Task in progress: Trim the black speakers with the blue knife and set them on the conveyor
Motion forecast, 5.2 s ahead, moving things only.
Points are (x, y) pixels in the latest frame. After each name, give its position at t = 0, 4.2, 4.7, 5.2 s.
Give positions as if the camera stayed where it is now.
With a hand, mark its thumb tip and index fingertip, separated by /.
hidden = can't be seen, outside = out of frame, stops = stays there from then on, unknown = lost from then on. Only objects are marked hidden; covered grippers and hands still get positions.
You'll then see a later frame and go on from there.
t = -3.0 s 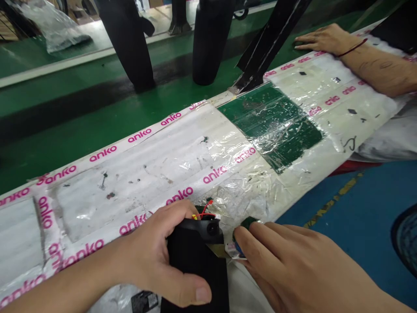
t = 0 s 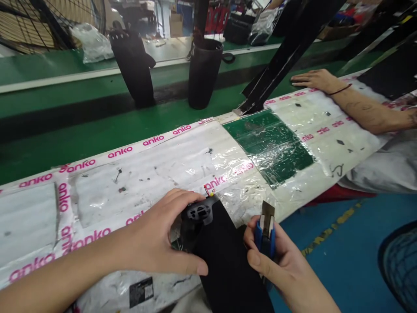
blue utility knife: (265, 235) hidden hidden (259, 254)
black fabric speaker: (223, 259) outside stops
black fabric speaker: hidden (211, 275) (212, 259) (203, 269)
left hand: (208, 271)/(209, 203) (194, 207)/(179, 226) (225, 243)/(200, 191) (219, 274)/(217, 220)

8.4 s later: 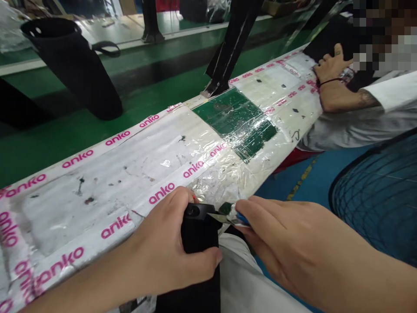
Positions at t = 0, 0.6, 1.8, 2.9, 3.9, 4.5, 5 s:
blue utility knife: (240, 220) (229, 226) (267, 242) (221, 233) (218, 230) (220, 228) (218, 219)
black fabric speaker: (195, 261) (199, 253) (193, 262) (182, 256) (182, 243) stops
left hand: (211, 245)/(195, 215) (212, 244)/(200, 218) (185, 252)/(186, 202) (193, 253)/(181, 220) (198, 250)/(177, 220) (199, 248)/(180, 221) (196, 247)/(188, 216)
right hand: (249, 223)/(242, 232) (251, 235)/(235, 238) (242, 257)/(242, 227) (226, 234)/(210, 223) (231, 229)/(212, 219) (241, 235)/(214, 224) (231, 216)/(218, 225)

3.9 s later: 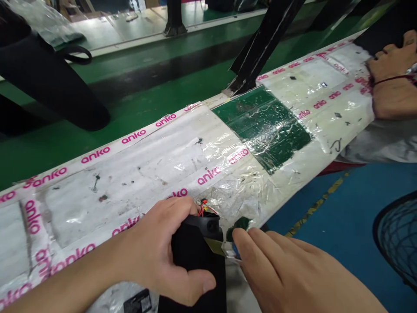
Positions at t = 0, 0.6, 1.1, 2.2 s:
blue utility knife: (235, 251) (238, 250) (236, 238) (274, 251)
black fabric speaker: (195, 263) (196, 263) (198, 264) (225, 273)
left hand: (213, 276)/(191, 234) (215, 275)/(194, 236) (211, 273)/(204, 232) (211, 283)/(200, 234)
right hand: (251, 253)/(228, 237) (263, 263)/(231, 244) (252, 237)/(236, 245) (253, 263)/(250, 241)

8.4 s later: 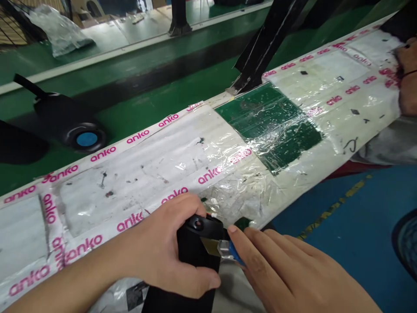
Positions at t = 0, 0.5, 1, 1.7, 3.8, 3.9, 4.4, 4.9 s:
blue utility knife: (233, 251) (235, 247) (236, 243) (260, 254) hidden (234, 242) (232, 234) (227, 230)
black fabric speaker: (189, 268) (190, 266) (195, 263) (199, 282) (199, 261) (199, 258) (203, 282) (199, 299)
left hand: (214, 283)/(199, 230) (215, 279)/(199, 231) (216, 272)/(199, 240) (219, 270)/(207, 238) (216, 292)/(193, 240) (216, 291)/(193, 239) (223, 274)/(202, 236) (215, 274)/(190, 236)

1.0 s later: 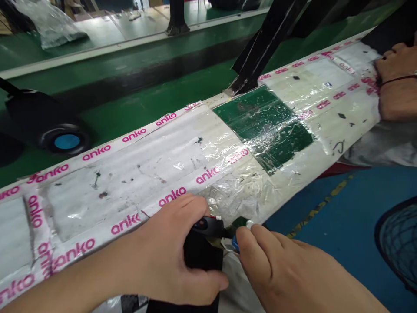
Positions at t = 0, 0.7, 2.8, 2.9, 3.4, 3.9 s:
blue utility knife: (235, 243) (260, 254) hidden (234, 242) (231, 234) (225, 230)
black fabric speaker: (195, 265) (200, 285) (199, 263) (199, 260) (204, 285) (200, 303)
left hand: (216, 273)/(199, 241) (219, 272)/(207, 239) (217, 294)/(193, 242) (217, 293)/(193, 240) (224, 276)/(202, 237) (216, 276)/(189, 238)
right hand: (268, 260)/(236, 241) (261, 258)/(252, 241) unknown

